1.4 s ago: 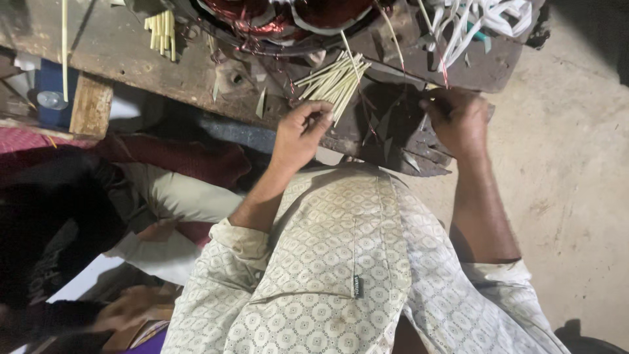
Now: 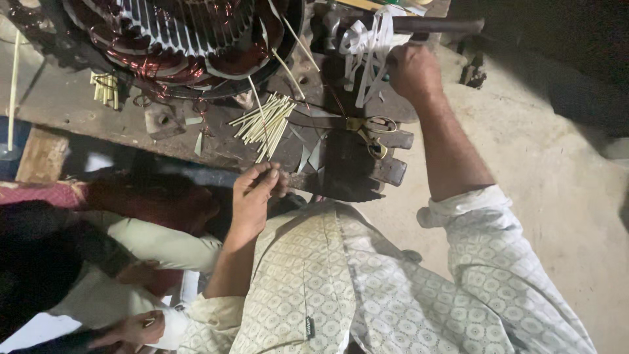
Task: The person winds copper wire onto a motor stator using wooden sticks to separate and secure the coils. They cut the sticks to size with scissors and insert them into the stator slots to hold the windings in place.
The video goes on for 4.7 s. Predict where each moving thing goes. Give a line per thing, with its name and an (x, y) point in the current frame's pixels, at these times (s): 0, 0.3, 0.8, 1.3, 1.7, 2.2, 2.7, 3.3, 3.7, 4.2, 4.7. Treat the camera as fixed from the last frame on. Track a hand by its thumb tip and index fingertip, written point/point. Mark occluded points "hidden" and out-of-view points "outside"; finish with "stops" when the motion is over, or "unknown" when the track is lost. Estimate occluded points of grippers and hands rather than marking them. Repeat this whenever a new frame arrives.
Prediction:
green-handled pliers: (387, 77) (387, 77) (387, 77) (387, 77) (390, 132) (350, 145) (334, 184) (317, 165) (353, 151) (391, 127) (404, 103)
bundle of white cloth tape: (371, 47) (369, 47) (382, 65) (390, 69) (390, 69) (372, 69) (362, 90) (351, 95) (356, 95) (380, 85) (384, 75)
left hand: (278, 164)/(282, 157) (284, 166)/(289, 163) (324, 191)/(326, 180) (352, 178)/(349, 167) (315, 159)/(314, 144) (317, 148)/(323, 149) (318, 153)/(322, 149) (323, 156)/(326, 149) (317, 157)/(323, 156) (313, 150)/(316, 146) (310, 143)/(314, 141)
right hand: (384, 58)/(386, 52) (367, 70)/(360, 45) (410, 78)/(414, 63) (441, 24)/(450, 6) (383, 110)/(395, 101) (409, 113)/(424, 120) (396, 176)/(386, 162) (402, 151)/(400, 144) (469, 129)/(448, 121) (501, 94)/(482, 105) (523, 89)/(508, 70)

